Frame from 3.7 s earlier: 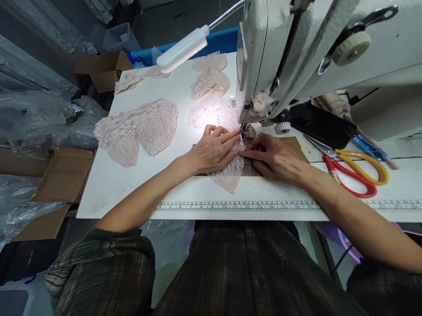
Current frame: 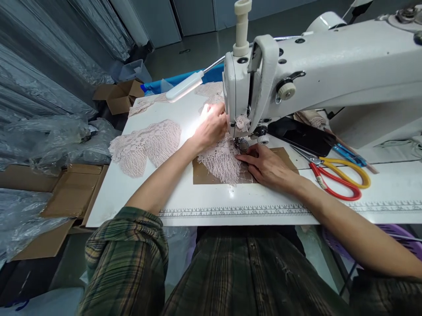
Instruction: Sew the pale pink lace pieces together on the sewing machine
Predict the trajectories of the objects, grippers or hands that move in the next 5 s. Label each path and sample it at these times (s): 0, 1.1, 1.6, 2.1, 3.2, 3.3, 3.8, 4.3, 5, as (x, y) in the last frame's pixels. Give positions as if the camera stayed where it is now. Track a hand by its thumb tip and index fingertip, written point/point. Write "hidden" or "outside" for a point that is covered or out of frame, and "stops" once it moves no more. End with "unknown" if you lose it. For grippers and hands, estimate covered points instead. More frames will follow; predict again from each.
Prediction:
pale pink lace piece: (221, 161) (226, 159) (223, 155) (224, 153) (223, 154) (224, 154) (223, 152) (222, 148) (221, 147)
left hand: (226, 124)/(233, 125) (228, 175)/(230, 169) (228, 171)/(226, 175) (227, 169)/(233, 170) (230, 172)/(234, 171) (230, 173)/(234, 172) (233, 175)/(235, 174) (232, 171)/(236, 170) (231, 169)/(237, 166)
right hand: (248, 164)/(235, 159) (249, 165)/(236, 158) (256, 153)/(245, 152) (246, 169)/(239, 166) (251, 162)/(237, 157) (251, 164)/(236, 160) (252, 166)/(237, 165) (250, 165)/(237, 159) (256, 157)/(245, 150)

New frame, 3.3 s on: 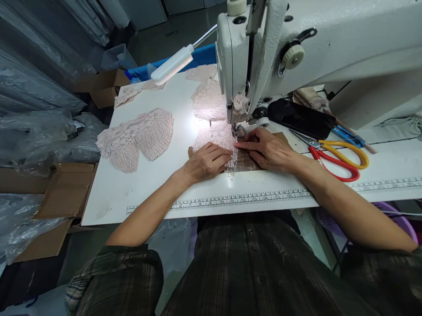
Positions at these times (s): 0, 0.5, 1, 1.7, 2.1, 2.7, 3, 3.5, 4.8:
pale pink lace piece: (220, 142) (219, 141) (218, 137) (217, 135) (219, 136) (218, 136) (218, 136) (217, 136) (215, 129)
left hand: (228, 162)/(231, 160) (231, 164)/(233, 162) (230, 160)/(233, 159) (228, 158)/(234, 154) (228, 159)/(228, 160) (231, 162)/(231, 163) (231, 164)/(232, 165) (227, 168)/(233, 167) (228, 160)/(234, 148)
right hand: (249, 151)/(233, 148) (250, 153)/(234, 153) (248, 152)/(234, 147) (254, 144)/(242, 137) (252, 150)/(236, 147) (250, 152)/(235, 149) (250, 152)/(234, 149) (248, 155)/(233, 153) (243, 151)/(233, 142)

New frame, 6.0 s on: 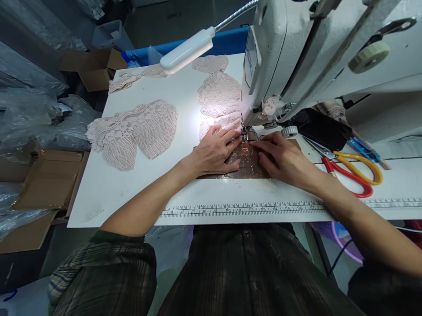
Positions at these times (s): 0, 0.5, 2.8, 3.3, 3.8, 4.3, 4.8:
pale pink lace piece: (222, 125) (222, 124) (212, 136) (211, 136) (213, 136) (212, 142) (210, 144)
left hand: (239, 162)/(243, 142) (239, 160)/(243, 141) (203, 124)/(209, 107) (203, 125)/(210, 108) (207, 116)/(214, 109) (195, 127)/(203, 126) (191, 134)/(189, 143)
right hand: (259, 154)/(248, 146) (262, 136)/(261, 143) unknown

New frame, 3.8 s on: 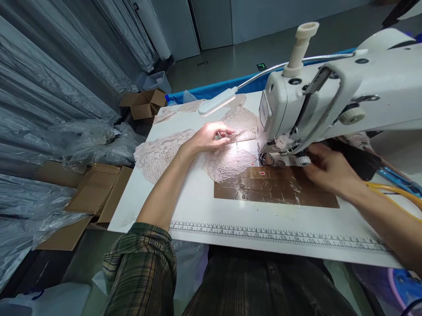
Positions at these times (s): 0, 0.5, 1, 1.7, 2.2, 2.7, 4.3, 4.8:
pale pink lace piece: (233, 158) (232, 163) (230, 165) (232, 166) (233, 162) (234, 147) stops
pale pink lace piece: (240, 123) (240, 123) (240, 123) (240, 123) (240, 123) (238, 112) (229, 111) (229, 111)
pale pink lace piece: (163, 153) (163, 153) (163, 153) (163, 153) (163, 153) (163, 153) (173, 154) (225, 182)
left hand: (229, 142)/(235, 135) (217, 151)/(224, 149) (214, 156)/(211, 164) (212, 155)/(209, 165) (222, 151)/(220, 153) (247, 109)/(245, 112) (186, 154)/(187, 163) (232, 186)/(231, 186)

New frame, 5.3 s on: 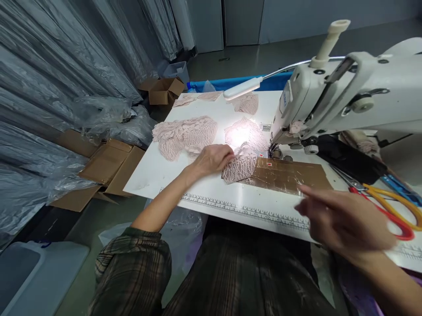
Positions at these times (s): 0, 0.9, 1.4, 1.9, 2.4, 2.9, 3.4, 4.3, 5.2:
pale pink lace piece: (239, 167) (272, 183) (281, 238) (268, 181) (266, 179) (252, 184) (252, 185) (248, 177) (245, 171)
left hand: (237, 158)/(232, 162) (277, 202)/(295, 191) (259, 234)/(256, 233) (244, 160)/(244, 153) (257, 145)/(264, 139) (259, 173)/(254, 156) (266, 177)/(254, 167) (233, 149)/(235, 140) (251, 201)/(253, 202)
right hand: (292, 202)/(287, 183) (270, 189)/(256, 191) (316, 232)/(299, 239) (281, 163)/(291, 167) (295, 170)/(295, 169) (267, 163)/(262, 161) (268, 199)/(270, 198) (257, 205)/(258, 201) (266, 175)/(255, 167)

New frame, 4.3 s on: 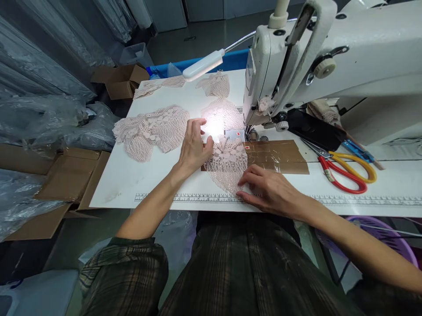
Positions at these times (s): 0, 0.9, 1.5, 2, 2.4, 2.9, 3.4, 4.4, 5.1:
left hand: (208, 138)/(208, 128) (232, 189)/(235, 190) (227, 185)/(223, 186) (231, 184)/(229, 185) (234, 191)/(235, 180) (229, 164)/(224, 155) (237, 164)/(238, 151) (242, 155)/(243, 141) (242, 155)/(244, 142)
right hand: (238, 191)/(240, 187) (244, 160)/(234, 154) (249, 159)/(237, 152) (254, 161)/(238, 157) (253, 169)/(238, 165) (253, 169)/(239, 166) (253, 168)/(238, 164) (256, 160)/(243, 154) (256, 159)/(244, 155)

